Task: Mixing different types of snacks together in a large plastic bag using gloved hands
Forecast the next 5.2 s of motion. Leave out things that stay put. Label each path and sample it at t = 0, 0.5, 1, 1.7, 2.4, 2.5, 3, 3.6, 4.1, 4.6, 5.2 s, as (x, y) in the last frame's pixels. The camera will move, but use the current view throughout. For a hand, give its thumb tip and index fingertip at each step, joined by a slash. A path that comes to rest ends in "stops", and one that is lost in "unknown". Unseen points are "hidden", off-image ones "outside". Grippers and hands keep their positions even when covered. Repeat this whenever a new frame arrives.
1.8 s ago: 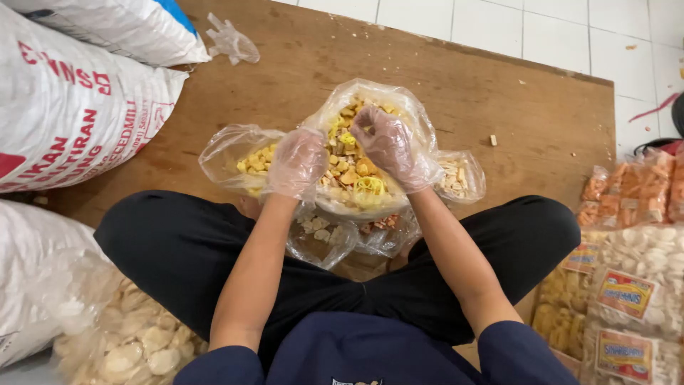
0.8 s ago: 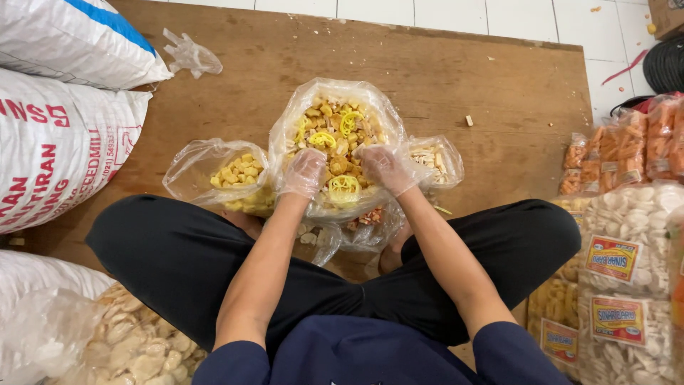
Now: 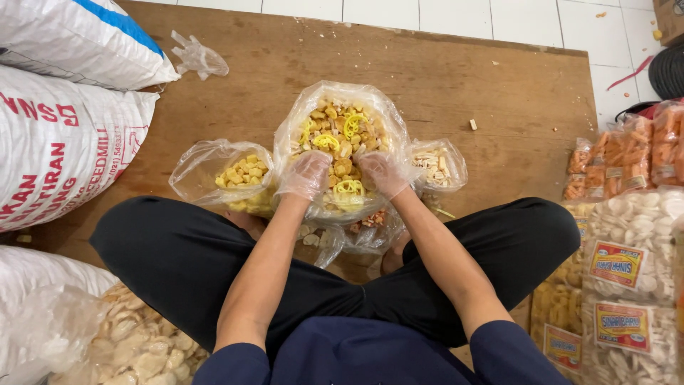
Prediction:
left hand: (320, 181)/(322, 179) (322, 173)/(321, 172) (326, 159)/(325, 168) (308, 149)/(293, 150) (246, 159)/(237, 152) (242, 160)/(234, 153) (234, 164)/(228, 157) (230, 166)/(226, 160) (253, 163)/(250, 157) (302, 154)/(300, 148) (323, 157)/(319, 160)
right hand: (361, 172)/(356, 166) (356, 168)/(355, 162) (360, 156)/(360, 150) (332, 142)/(332, 131) (257, 152)/(259, 144) (249, 155)/(251, 147) (242, 163)/(242, 152) (242, 163)/(240, 151) (284, 132)/(284, 124) (336, 134)/(338, 128) (361, 159)/(355, 154)

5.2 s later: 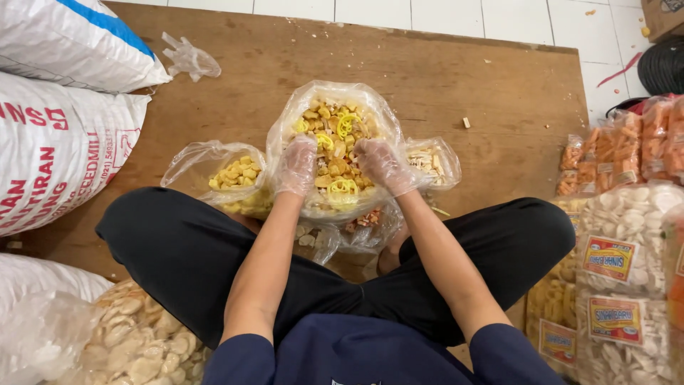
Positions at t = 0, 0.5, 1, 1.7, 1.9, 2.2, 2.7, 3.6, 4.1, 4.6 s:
left hand: (318, 155)/(314, 158) (313, 153)/(309, 153) (309, 149)/(308, 153) (367, 175)/(363, 170) (373, 187)/(371, 181) (390, 208)/(389, 207) (394, 219)/(394, 214) (315, 165)/(308, 173) (339, 176)/(339, 174) (335, 178)/(333, 177)
right hand: (356, 156)/(350, 151) (356, 167)/(351, 162) (353, 164)/(356, 171) (377, 168)/(379, 160) (386, 179)/(390, 172) (397, 201)/(406, 196) (400, 208)/(406, 208) (365, 170)/(364, 165) (355, 147)/(360, 153) (360, 153)/(351, 151)

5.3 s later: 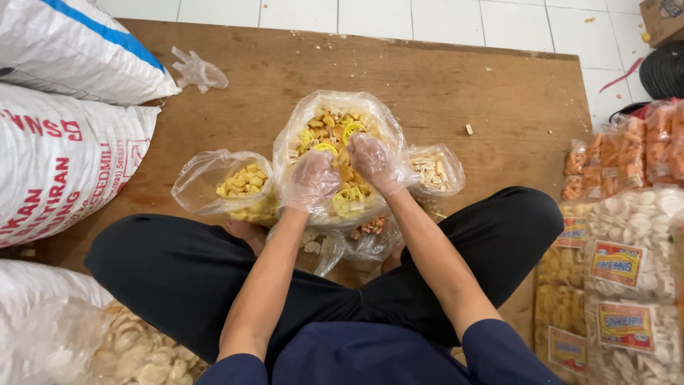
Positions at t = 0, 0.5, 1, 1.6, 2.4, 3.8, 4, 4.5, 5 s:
left hand: (337, 178)/(328, 172) (289, 160)/(291, 154) (231, 166)/(233, 160) (228, 181)/(231, 178) (244, 184)/(247, 184) (321, 171)/(319, 156) (320, 171)/(313, 165) (321, 165)/(314, 166) (314, 167)/(312, 165)
right hand: (348, 149)/(353, 149) (299, 142)/(306, 143) (242, 163)/(251, 154) (239, 175)/(244, 160) (252, 172)/(251, 162) (342, 159)/(338, 154) (334, 171)/(330, 171) (316, 173)/(324, 182) (341, 183)/(334, 178)

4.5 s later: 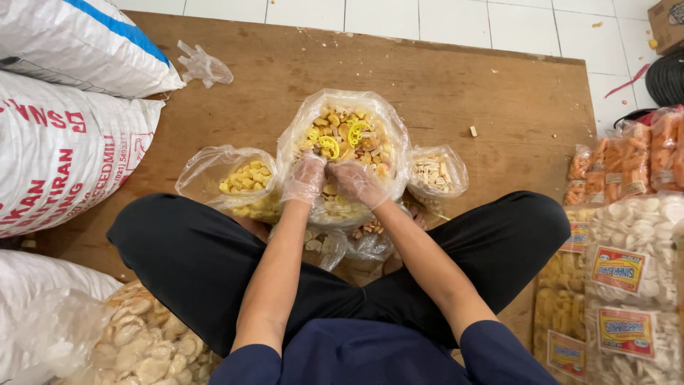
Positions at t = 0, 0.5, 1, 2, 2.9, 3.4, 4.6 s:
left hand: (324, 163)/(316, 163) (316, 164)/(314, 162) (315, 163)/(313, 160) (332, 161)/(333, 153) (342, 156)/(346, 156) (408, 138)/(401, 145) (420, 176)/(422, 178)
right hand: (318, 170)/(325, 180) (343, 181)/(336, 176) (336, 185)/(333, 179) (344, 162)/(341, 160) (359, 155)/(358, 154) (427, 144)/(430, 143) (495, 161)/(491, 162)

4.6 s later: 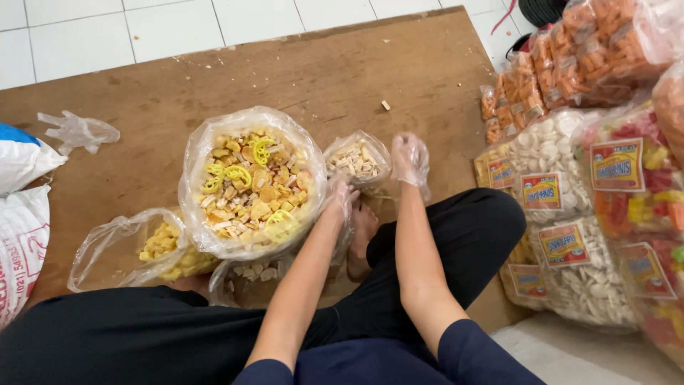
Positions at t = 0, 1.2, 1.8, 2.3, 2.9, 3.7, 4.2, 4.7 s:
small clear plastic bag of white stick snacks: (358, 161) (368, 161) (372, 168) (366, 161) (370, 168) (371, 161) stops
left hand: (342, 173)/(347, 172) (330, 155)/(333, 158) (361, 164)/(355, 163) (351, 159)/(348, 162) (340, 171)/(342, 175) (324, 135)/(326, 131) (348, 141)/(348, 144) (354, 149)/(336, 134)
right hand: (399, 138)/(399, 139) (406, 156)/(404, 151) (386, 141)/(385, 140) (394, 143)/(386, 155) (410, 139)/(407, 138) (398, 143)/(394, 146) (393, 131)/(391, 129) (409, 126)/(394, 149)

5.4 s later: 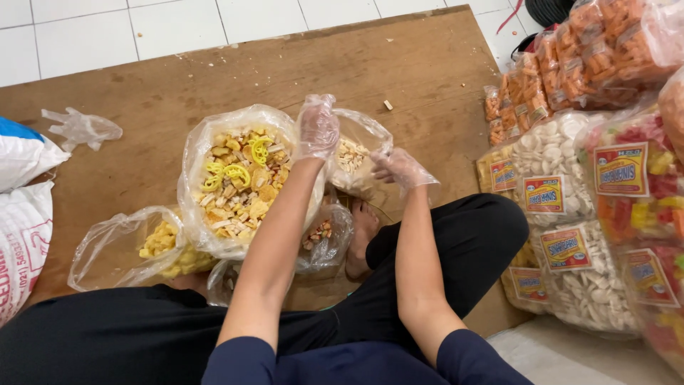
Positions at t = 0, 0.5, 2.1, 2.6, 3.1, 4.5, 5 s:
small clear plastic bag of white stick snacks: (355, 153) (353, 158) (267, 198) stops
left hand: (333, 109)/(331, 112) (271, 143)/(261, 128) (236, 191)/(228, 182) (235, 199)/(234, 203) (242, 200)/(235, 188) (225, 206)/(220, 205) (223, 186)/(219, 197)
right hand: (370, 155)/(374, 161) (382, 135)/(386, 144) (268, 151)/(274, 138) (276, 160)/(278, 162) (295, 171)/(298, 159) (282, 169)/(288, 166) (268, 178)/(277, 174)

